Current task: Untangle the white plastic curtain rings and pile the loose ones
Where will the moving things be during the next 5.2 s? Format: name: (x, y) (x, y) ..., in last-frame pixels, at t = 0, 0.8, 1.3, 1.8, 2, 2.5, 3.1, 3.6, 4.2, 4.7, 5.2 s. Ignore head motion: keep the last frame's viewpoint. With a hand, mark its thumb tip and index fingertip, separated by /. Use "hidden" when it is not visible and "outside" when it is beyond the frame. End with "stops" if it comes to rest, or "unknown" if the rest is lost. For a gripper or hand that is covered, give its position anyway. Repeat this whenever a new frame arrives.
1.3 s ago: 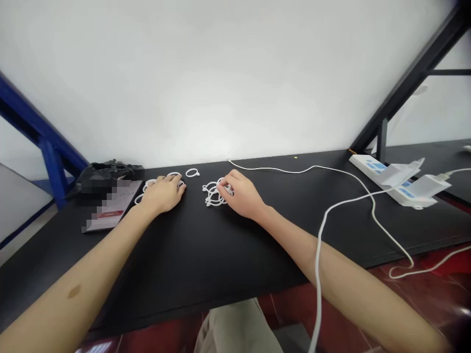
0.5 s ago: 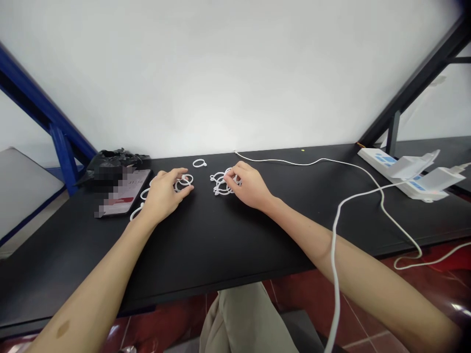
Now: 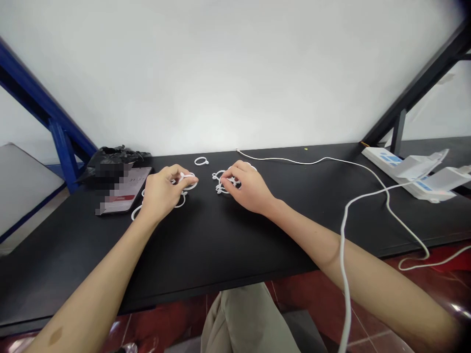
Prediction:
white curtain ring: (201, 161) (201, 161) (201, 161) (201, 161) (201, 161) (201, 161) (201, 161) (201, 161) (218, 184) (213, 186) (212, 192)
white curtain ring: (188, 179) (212, 199) (201, 202) (223, 176) (231, 179) hidden hidden hidden hidden hidden hidden
white curtain ring: (190, 183) (190, 183) (190, 183) (190, 183) (189, 179) (213, 186) (225, 184) (232, 182) hidden hidden hidden
left hand: (196, 178)/(190, 180) (207, 184)/(207, 203) (201, 178)/(199, 210) (197, 183)/(194, 178) (192, 184)/(190, 186) (210, 184)/(209, 193) (212, 187)/(207, 194) (203, 168)/(200, 165) (212, 179)/(206, 197) (213, 181)/(210, 198) (203, 191)/(197, 207)
right hand: (223, 180)/(223, 181) (214, 186)/(221, 202) (207, 189)/(231, 208) (223, 179)/(227, 184) (232, 181)/(227, 178) (214, 191)/(214, 188) (205, 202)/(215, 204) (217, 193)/(218, 189) (217, 176)/(212, 173) (211, 189)/(215, 192) (223, 193)/(224, 206)

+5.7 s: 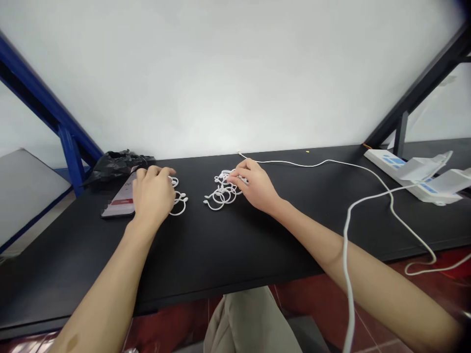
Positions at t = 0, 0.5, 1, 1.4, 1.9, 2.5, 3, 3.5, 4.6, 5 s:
white curtain ring: hidden (170, 173) (217, 189) (215, 192) (232, 180) hidden hidden hidden hidden hidden
white curtain ring: hidden hidden (162, 183) (162, 183) (195, 185) (220, 186) (216, 205) (230, 180) hidden hidden
white curtain ring: hidden hidden (173, 182) (173, 182) (173, 182) (173, 182) (173, 182) (177, 181) (220, 188) (219, 188)
left hand: (173, 178)/(178, 176) (173, 178)/(173, 181) (217, 186)/(214, 201) (198, 180)/(199, 205) (170, 182)/(168, 178) (216, 187)/(215, 190) (216, 188)/(203, 214) (187, 181)/(183, 178) (220, 186)/(216, 201) (215, 185)/(218, 188)
right hand: (229, 178)/(228, 181) (227, 183)/(225, 181) (219, 189)/(221, 196) (229, 187)/(227, 201) (231, 182)/(227, 179) (222, 187)/(216, 177) (220, 186)/(224, 210) (226, 181)/(236, 192) (220, 182)/(228, 196) (218, 187)/(226, 197)

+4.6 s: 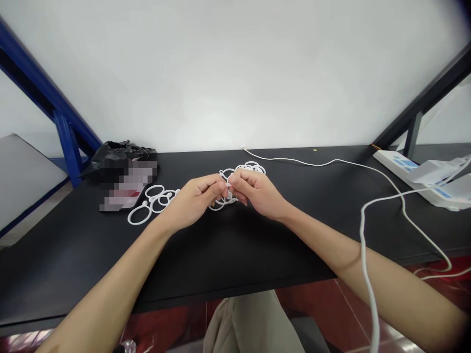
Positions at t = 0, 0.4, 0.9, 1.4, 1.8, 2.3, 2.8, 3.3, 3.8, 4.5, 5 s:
white curtain ring: (227, 184) (225, 185) (239, 179) hidden hidden hidden hidden hidden hidden hidden hidden
pair of white curtain rings: (167, 198) (175, 195) (182, 193) (187, 191) (198, 182) (223, 180) (230, 180) (236, 184) (239, 185) (240, 173) (246, 170)
left hand: (227, 182)/(222, 199) (222, 181)/(224, 185) (173, 193)/(185, 185) (186, 185)/(183, 191) (200, 176)/(197, 175) (221, 177)/(216, 174) (222, 179)/(222, 172) (234, 192)/(240, 192) (241, 196)/(242, 209) (220, 174)/(223, 170) (148, 201)/(147, 202)
right hand: (228, 178)/(235, 194) (225, 184)/(232, 194) (233, 181)/(234, 183) (230, 185)/(230, 187) (217, 191)/(222, 187) (219, 184)/(224, 186) (233, 176)/(229, 175) (236, 180)/(229, 162) (233, 183)/(222, 177) (242, 169)/(240, 178) (246, 176)/(247, 160)

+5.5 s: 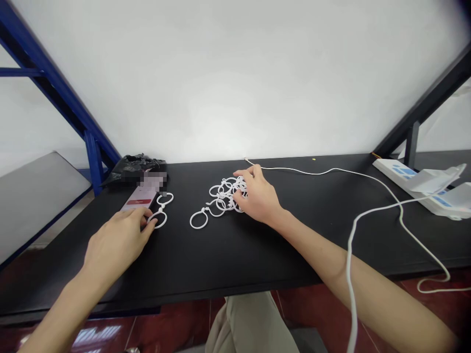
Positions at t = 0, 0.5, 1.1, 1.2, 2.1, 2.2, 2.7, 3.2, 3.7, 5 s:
white curtain ring: (199, 220) (201, 221) (216, 187) (216, 191) (224, 196) (224, 195) (224, 192) (224, 190) (247, 180) hidden
white curtain ring: (157, 220) (182, 220) (215, 185) (216, 189) (218, 196) (218, 195) (221, 193) (224, 189) (244, 180) hidden
white curtain ring: (165, 198) (165, 198) (165, 198) (165, 198) (165, 198) (165, 198) (165, 198) (165, 198) hidden (216, 204)
left hand: (155, 218)/(151, 219) (178, 216)/(176, 218) (210, 187)/(214, 187) (213, 191)/(215, 194) (222, 202)/(222, 215) (221, 201)/(222, 215) (221, 199)/(223, 211) (222, 198)/(227, 206) (182, 194)/(170, 195) (218, 204)/(218, 221)
right hand: (240, 190)/(236, 175) (202, 230)/(207, 226) (230, 190)/(224, 194) (228, 191)/(222, 193) (225, 192)/(222, 196) (226, 189)/(224, 197) (227, 186)/(230, 201) (226, 181)/(226, 198) (248, 179)/(244, 173) (218, 202)/(227, 220)

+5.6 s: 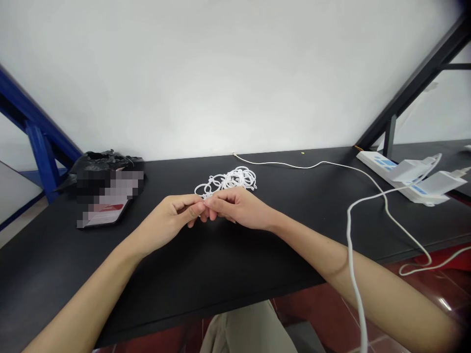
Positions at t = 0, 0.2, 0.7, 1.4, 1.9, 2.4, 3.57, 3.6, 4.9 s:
white curtain ring: (205, 201) (208, 196) (234, 179) hidden hidden hidden hidden hidden hidden
pile of white curtain rings: (230, 182) (230, 182) (220, 193) (220, 188) (225, 186) (230, 185) stops
left hand: (209, 205)/(209, 219) (207, 197)/(210, 191) (250, 235)/(254, 219) (228, 205)/(227, 199) (232, 202)/(221, 179) (235, 203)/(228, 183) (227, 194)/(215, 178) (227, 194)/(214, 178) (222, 194)/(219, 178)
right hand: (204, 202)/(213, 221) (211, 194)/(218, 205) (229, 179)/(229, 181) (226, 187)/(229, 172) (229, 182)/(224, 171) (244, 168)/(232, 160) (224, 185)/(231, 170) (223, 186)/(230, 170) (236, 168)/(239, 159)

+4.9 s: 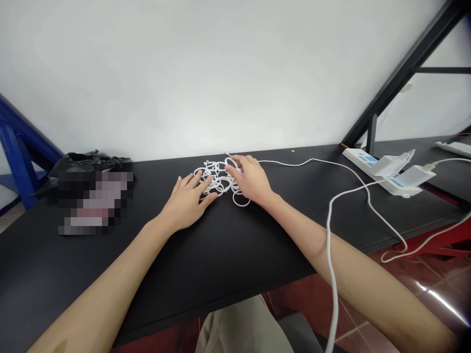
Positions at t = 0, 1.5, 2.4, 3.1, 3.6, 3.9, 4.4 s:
left hand: (215, 193)/(212, 177) (200, 178)/(201, 180) (195, 175)/(196, 180) (194, 176)/(194, 174) (204, 180)/(208, 174) (205, 181)/(208, 179) (206, 182)/(206, 183)
right hand: (228, 166)/(231, 157) (219, 190)/(214, 173) (219, 184)/(215, 166) (220, 181)/(219, 163) (218, 187)/(212, 169) (218, 189)/(212, 172) (218, 190)/(212, 175)

